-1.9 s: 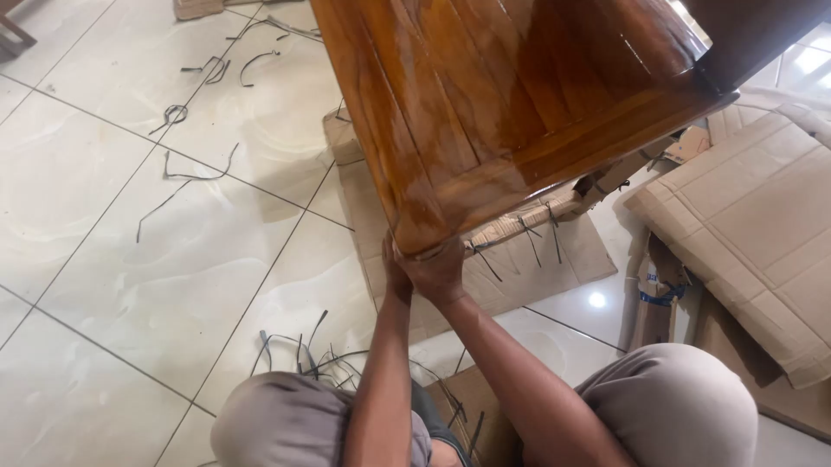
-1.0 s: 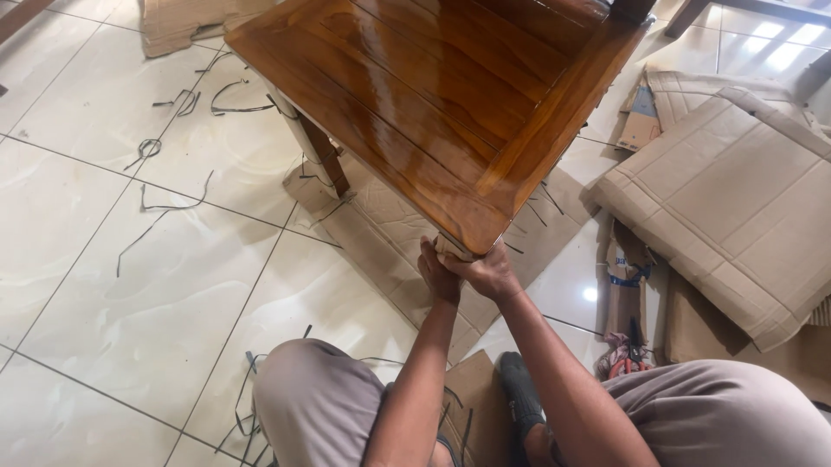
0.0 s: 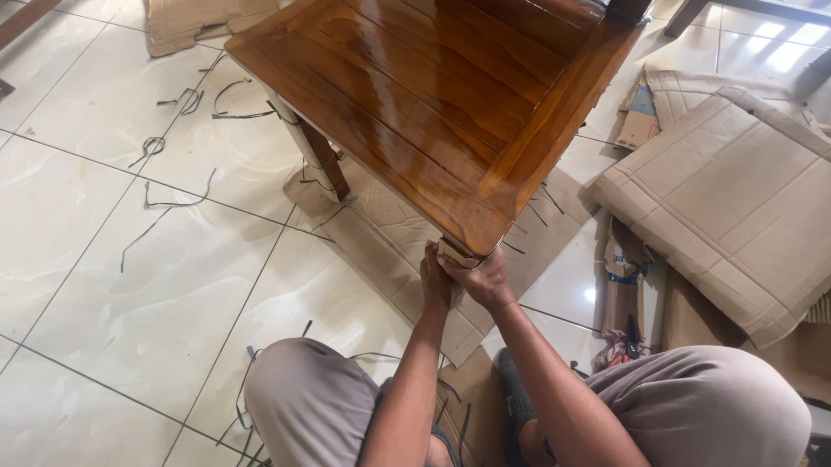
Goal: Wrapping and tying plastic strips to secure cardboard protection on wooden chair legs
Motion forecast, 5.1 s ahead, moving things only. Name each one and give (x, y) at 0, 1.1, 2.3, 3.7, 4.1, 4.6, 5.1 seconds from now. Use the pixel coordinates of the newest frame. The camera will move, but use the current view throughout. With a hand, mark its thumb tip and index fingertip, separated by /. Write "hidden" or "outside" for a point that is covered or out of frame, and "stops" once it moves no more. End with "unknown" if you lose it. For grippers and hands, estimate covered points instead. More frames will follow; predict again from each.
brown cardboard sleeve: (454, 258) (451, 271) (436, 276) stops
thin dark plastic strip: hidden hidden (418, 346) (347, 354) (353, 347) (322, 318) (345, 315)
left hand: (434, 240)/(459, 247) (414, 262)/(436, 249) (379, 300)/(387, 295) (298, 343)/(291, 341) (289, 328)/(283, 315) (376, 352)/(372, 348) (316, 353)/(315, 347)
right hand: (433, 266)/(452, 239) (445, 302)/(501, 252) (434, 340)/(428, 354) (377, 362)/(380, 358) (377, 355)/(376, 353) (364, 320)/(359, 320) (396, 334)/(400, 327)

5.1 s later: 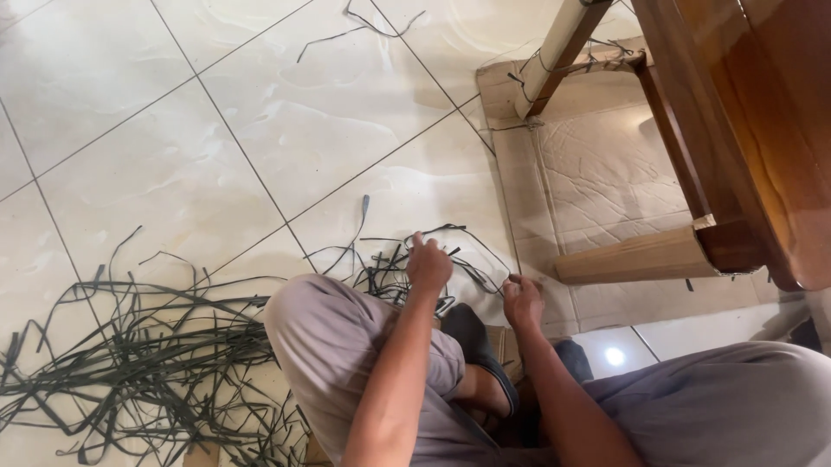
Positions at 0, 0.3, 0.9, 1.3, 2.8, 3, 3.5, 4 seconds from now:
dark plastic strip with frayed end: hidden (431, 254) (421, 211) (417, 205) (416, 207) (429, 215) (480, 242) (531, 268)
thin dark plastic strip: (470, 236) (476, 236) (474, 251) (476, 249) (450, 276) (458, 279) stops
left hand: (440, 253)/(437, 247) (437, 251)/(431, 253) (425, 205)/(421, 201) (403, 198)/(403, 192) (396, 201)/(397, 197) (422, 202)/(423, 199) (476, 220)/(478, 219) (497, 227)/(508, 252)
right hand: (507, 282)/(510, 278) (512, 287)/(513, 284) (508, 267)/(505, 264) (508, 254)/(503, 251) (476, 307)/(465, 301) (479, 289)/(485, 271) (488, 265)/(486, 242) (534, 257)/(526, 258)

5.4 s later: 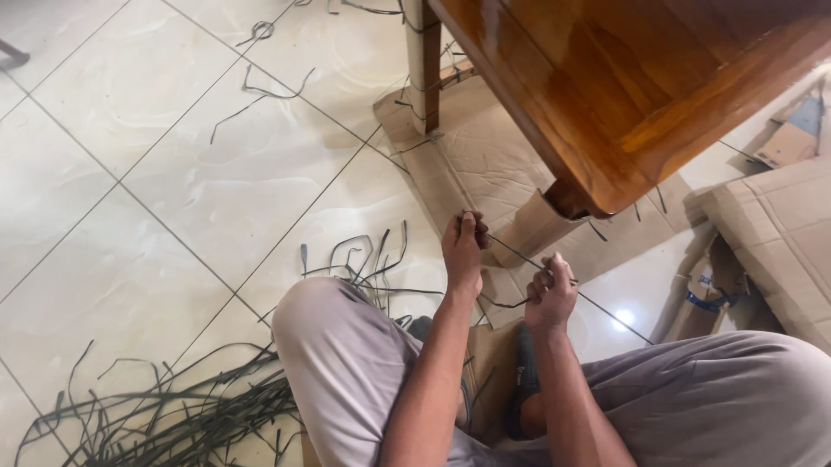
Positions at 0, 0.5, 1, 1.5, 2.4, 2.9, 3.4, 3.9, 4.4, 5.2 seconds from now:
brown cardboard sleeve: (528, 231) (541, 226) (548, 218) (553, 217) (541, 225) (558, 218) (556, 227) stops
dark plastic strip with frayed end: (515, 253) (635, 277) (580, 228) (570, 210) (534, 203) (541, 228) (551, 234) (552, 244) stops
left hand: (468, 215)/(481, 218) (556, 244)/(524, 193) (573, 236)/(532, 186) (552, 242)/(546, 176) (524, 206)/(519, 191) (538, 223)/(543, 232) (549, 240)/(557, 247) (555, 261)/(557, 268) (561, 267)/(559, 268) (542, 267)/(541, 282)
right hand: (559, 256)/(550, 264) (673, 257)/(671, 261) (582, 229)/(584, 213) (528, 227)/(550, 209) (538, 225)/(559, 206) (540, 227)/(561, 213) (579, 245)/(589, 230) (563, 264)/(566, 249) (543, 289)/(542, 293) (549, 254)/(550, 261)

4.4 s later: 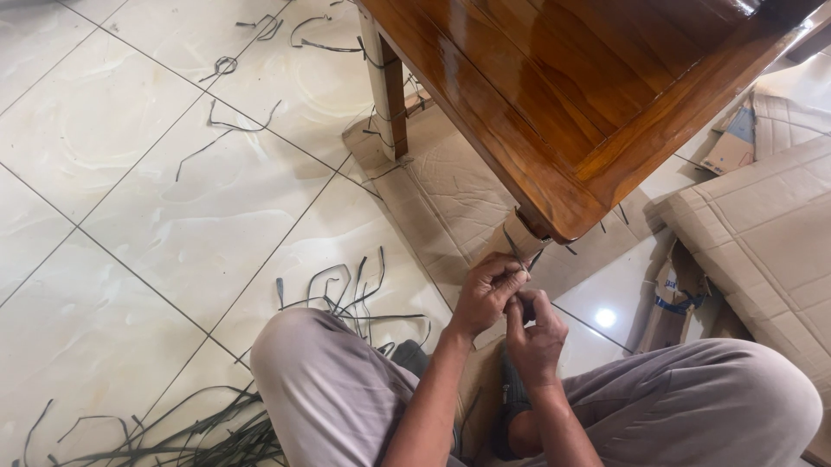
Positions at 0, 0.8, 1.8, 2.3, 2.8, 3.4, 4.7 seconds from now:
left hand: (527, 274)/(525, 275) (510, 275)/(510, 290) (514, 264)/(510, 269) (518, 269)/(513, 275) (515, 266)/(514, 270) (503, 275)/(502, 277) (508, 259)/(514, 263)
right hand: (513, 297)/(511, 300) (514, 263)/(516, 269) (527, 287)/(527, 298) (518, 299)/(522, 305) (522, 271)/(514, 276) (514, 277)/(509, 265) (515, 271)/(514, 274)

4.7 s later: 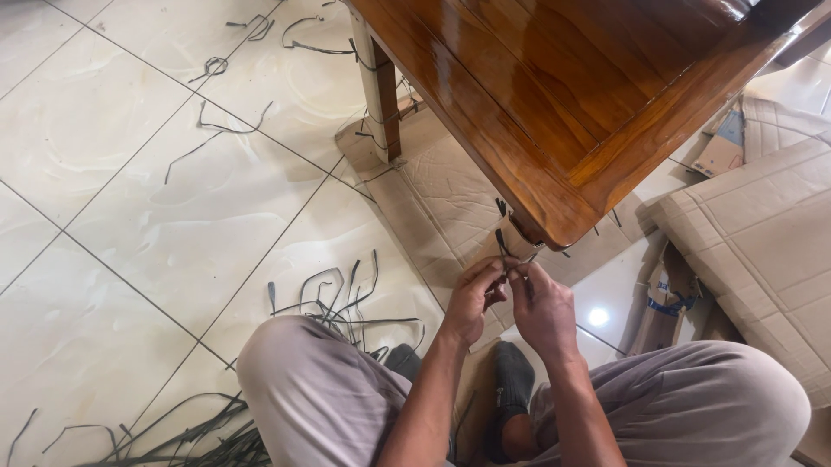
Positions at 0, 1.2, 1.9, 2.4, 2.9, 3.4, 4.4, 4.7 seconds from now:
left hand: (504, 264)/(510, 267) (468, 231)/(483, 242) (471, 198)/(479, 229) (471, 208)/(483, 232) (496, 230)/(499, 248) (488, 245)/(494, 244) (517, 261)/(514, 258) (510, 258)/(507, 259)
right hand: (512, 275)/(510, 279) (534, 270)/(530, 274) (564, 246)/(560, 261) (579, 221)/(574, 236) (577, 217)/(558, 220) (525, 266)/(531, 260) (518, 267)/(514, 266) (519, 267)/(514, 267)

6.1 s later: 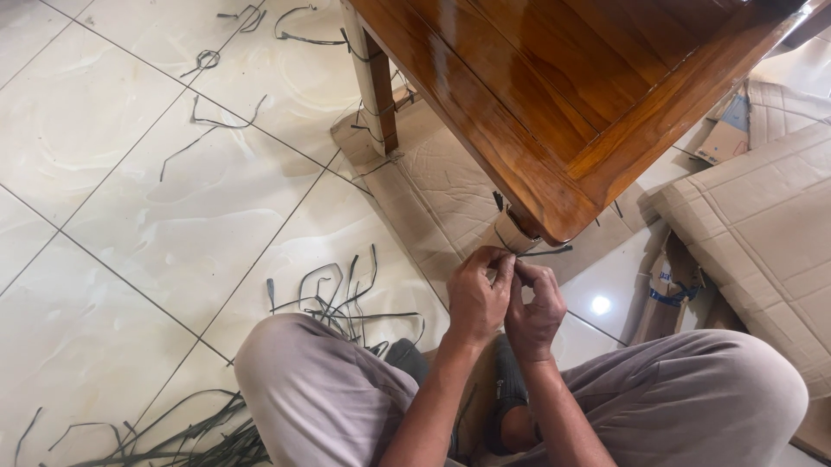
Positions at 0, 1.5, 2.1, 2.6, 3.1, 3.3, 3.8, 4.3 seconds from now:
left hand: (512, 257)/(508, 261) (491, 253)/(496, 251) (505, 250)/(506, 252) (505, 244)/(506, 248) (523, 263)/(483, 223) (515, 261)/(490, 223) (432, 291)/(417, 278) (390, 289)/(382, 283)
right hand: (511, 268)/(512, 262) (531, 264)/(534, 263) (521, 269)/(520, 273) (525, 280)/(521, 285) (540, 274)/(538, 265) (522, 279)/(520, 266) (476, 290)/(476, 282) (456, 296)/(454, 289)

